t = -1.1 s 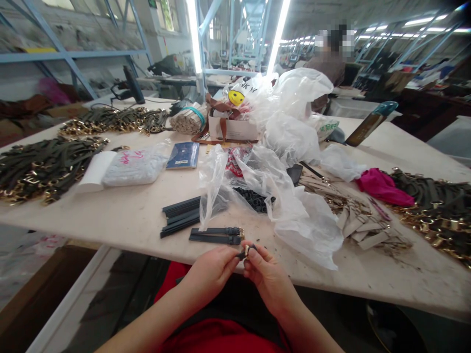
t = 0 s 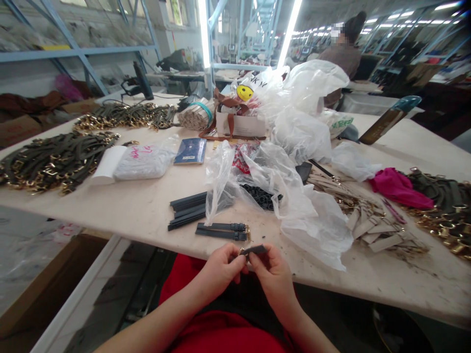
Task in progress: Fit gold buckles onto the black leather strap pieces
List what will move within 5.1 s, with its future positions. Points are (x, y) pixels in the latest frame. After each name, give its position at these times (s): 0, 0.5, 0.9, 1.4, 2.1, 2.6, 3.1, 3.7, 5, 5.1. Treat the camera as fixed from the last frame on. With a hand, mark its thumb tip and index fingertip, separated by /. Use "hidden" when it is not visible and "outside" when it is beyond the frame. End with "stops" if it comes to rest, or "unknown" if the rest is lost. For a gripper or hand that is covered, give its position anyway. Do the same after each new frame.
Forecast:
black leather strap: (245, 253) (246, 260) (240, 248) (237, 246) (238, 237) (236, 239) (238, 243) (237, 252) (240, 265) (242, 266)
gold buckle: (242, 252) (245, 259) (241, 244) hidden hidden hidden hidden (243, 249) (259, 260) (260, 257)
small black keeper loop: hidden hidden hidden hidden (256, 222) (247, 232) (246, 238) hidden hidden hidden
left hand: (248, 256)/(244, 263) (248, 265)/(243, 271) (247, 253)/(245, 244) (241, 249)/(244, 250) (240, 238)/(242, 242) (236, 240)/(239, 247) (242, 242)/(245, 252) (241, 254)/(240, 239) (246, 272)/(240, 268) (248, 270)/(243, 267)
right hand: (250, 252)/(252, 255) (250, 259)/(255, 262) (254, 243)/(250, 248) (271, 205)/(270, 207) (261, 220)/(258, 221) (250, 232)/(250, 227) (247, 240)/(245, 239) (259, 242)/(247, 251) (245, 259)/(249, 263) (247, 256)/(249, 262)

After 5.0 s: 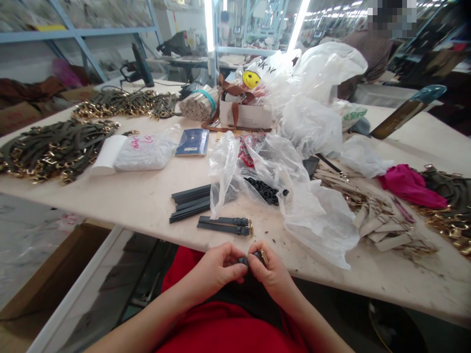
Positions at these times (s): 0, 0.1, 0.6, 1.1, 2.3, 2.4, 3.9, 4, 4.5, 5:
black leather strap: (243, 262) (245, 263) (227, 295) (240, 277) (227, 224) stops
black leather strap: hidden hidden hidden hidden hidden hidden (253, 244) (255, 244) (258, 245) (243, 261)
gold buckle: (263, 257) (264, 254) (263, 273) (262, 273) hidden hidden hidden hidden hidden hidden
white plastic bag: (322, 221) (322, 221) (322, 221) (322, 221) (322, 221) (322, 221) (321, 214) (327, 216) (321, 211) (325, 227)
left hand: (249, 270)/(243, 264) (252, 268)/(246, 264) (247, 286)/(253, 277) (242, 288)/(241, 294) (202, 206)/(200, 204) (203, 206)/(199, 204) (245, 243)/(249, 242) (248, 246)/(252, 243) (256, 245)/(253, 243) (256, 247)/(253, 241)
right hand: (248, 256)/(252, 260) (251, 252)/(252, 259) (249, 272)/(250, 274) (250, 271)/(244, 265) (243, 226)/(246, 215) (244, 226)/(246, 215) (329, 217)/(323, 213) (329, 201)/(323, 198) (315, 213)/(317, 214) (356, 221)/(346, 211)

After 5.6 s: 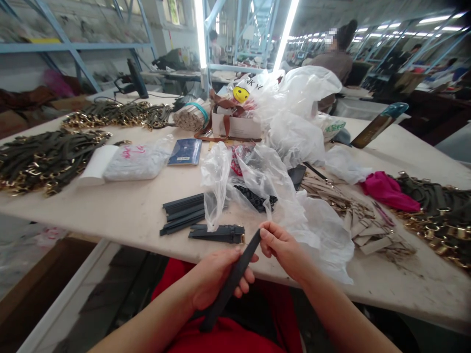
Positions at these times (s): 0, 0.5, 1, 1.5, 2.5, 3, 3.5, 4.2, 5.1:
black leather strap: (233, 278) (226, 270) (224, 264) (223, 263) (238, 251) (242, 244) (245, 248) (245, 260) (236, 250)
gold buckle: hidden hidden hidden hidden hidden hidden hidden (306, 239) (248, 259)
white plastic bag: (320, 235) (320, 235) (320, 235) (320, 235) (320, 235) (320, 235) (314, 222) (319, 223) (318, 236)
small black keeper loop: hidden hidden (256, 203) (249, 219) (242, 245) hidden hidden hidden hidden
left hand: (246, 248)/(257, 262) (238, 253)/(240, 249) (233, 250)/(237, 244) (235, 253)/(239, 243) (238, 255)/(238, 267) (246, 249)/(244, 246) (252, 253)/(245, 262) (253, 266)/(247, 273) (249, 259)/(247, 256)
right hand: (261, 230)/(259, 236) (262, 203)/(259, 198) (255, 203)/(253, 199) (248, 220)/(251, 222) (242, 248)/(243, 239) (276, 252)/(271, 253) (306, 231)/(305, 228) (312, 241)/(308, 244) (248, 261)/(247, 256)

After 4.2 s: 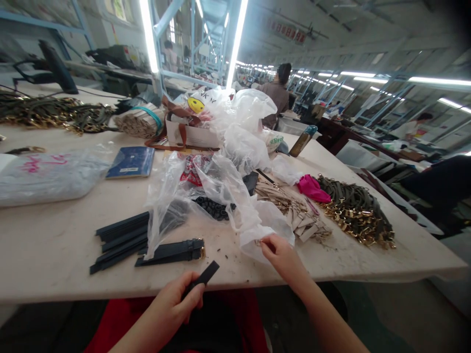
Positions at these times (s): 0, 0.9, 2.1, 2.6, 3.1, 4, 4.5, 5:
black leather strap: (200, 280) (189, 273) (188, 274) (194, 280) (196, 277) (198, 276) (197, 278) (185, 270)
gold buckle: (258, 242) (202, 278) (200, 278) (198, 275) (197, 272) (195, 276) (193, 280) hidden
white plastic bag: (266, 226) (267, 237) stops
left hand: (207, 285)/(203, 295) (202, 279)/(202, 275) (198, 278)/(198, 280) (197, 282)/(201, 292) (199, 281)/(201, 284) (197, 280)/(194, 290) (200, 284)/(190, 295) (192, 272)/(196, 275)
right hand: (262, 243)/(260, 246) (202, 281)/(201, 276) (200, 282)/(197, 278) (201, 273)/(202, 269) (200, 270)/(201, 272) (204, 272)/(205, 277) (201, 277)/(204, 283) (221, 221)/(218, 221)

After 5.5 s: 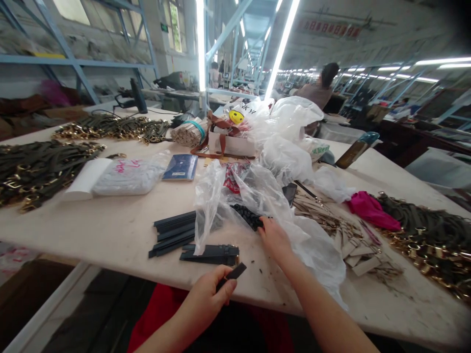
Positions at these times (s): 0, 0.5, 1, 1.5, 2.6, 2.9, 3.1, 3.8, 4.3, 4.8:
black leather strap: (228, 277) (227, 272) (229, 271) (228, 281) (231, 284) (228, 288) (229, 291) (231, 297) (236, 303) (234, 301)
gold buckle: hidden hidden hidden hidden (228, 283) (228, 286) (230, 288) (254, 284) (256, 305) (249, 300)
small black keeper loop: (260, 225) (253, 235) (238, 265) (235, 278) hidden hidden hidden hidden hidden hidden
left hand: (235, 282)/(237, 284) (232, 275)/(232, 281) (232, 274)/(229, 284) (233, 284)/(229, 300) (227, 292)/(237, 270) (229, 291)/(230, 268) (232, 295)/(228, 272) (235, 303)/(230, 301) (239, 310)/(236, 304) (236, 309)/(234, 301)
right hand: (261, 228)/(259, 221) (257, 233)/(251, 236) (243, 257)/(232, 261) (239, 278)/(232, 273) (239, 282)/(233, 286) (240, 283)/(234, 284) (235, 294)/(231, 293) (241, 287)/(245, 291) (241, 301)/(240, 303) (238, 300)/(235, 305)

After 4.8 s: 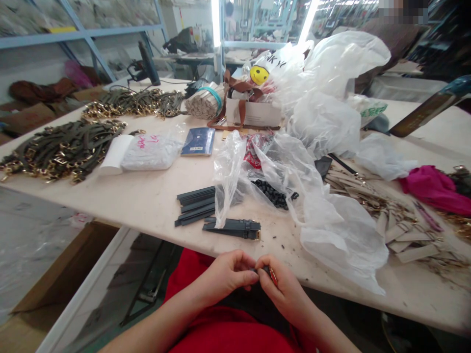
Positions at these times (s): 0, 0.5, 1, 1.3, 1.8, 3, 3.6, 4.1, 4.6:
black leather strap: (232, 227) (232, 227) (232, 227) (232, 227) (232, 227) (253, 236) (243, 272) (250, 280) (256, 260)
black leather strap: (255, 272) (251, 270) (244, 263) (241, 262) (245, 262) (247, 262) (251, 284) (264, 273) (269, 263)
gold buckle: (272, 273) (272, 276) (266, 263) (260, 261) (263, 263) (276, 262) (285, 251) (284, 246) (283, 251)
left hand: (259, 279)/(255, 271) (254, 280)/(256, 275) (246, 273)/(255, 259) (242, 272)/(251, 256) (243, 273)/(252, 256) (250, 238)/(252, 238) (258, 257)/(256, 264) (260, 262)/(259, 268) (261, 269)/(267, 266)
right hand: (260, 271)/(257, 275) (258, 269)/(255, 272) (256, 257)/(252, 259) (251, 255)/(247, 256) (254, 260)/(247, 256) (267, 258)/(261, 251) (276, 250)/(267, 249) (274, 246)/(279, 260) (274, 249)/(269, 251)

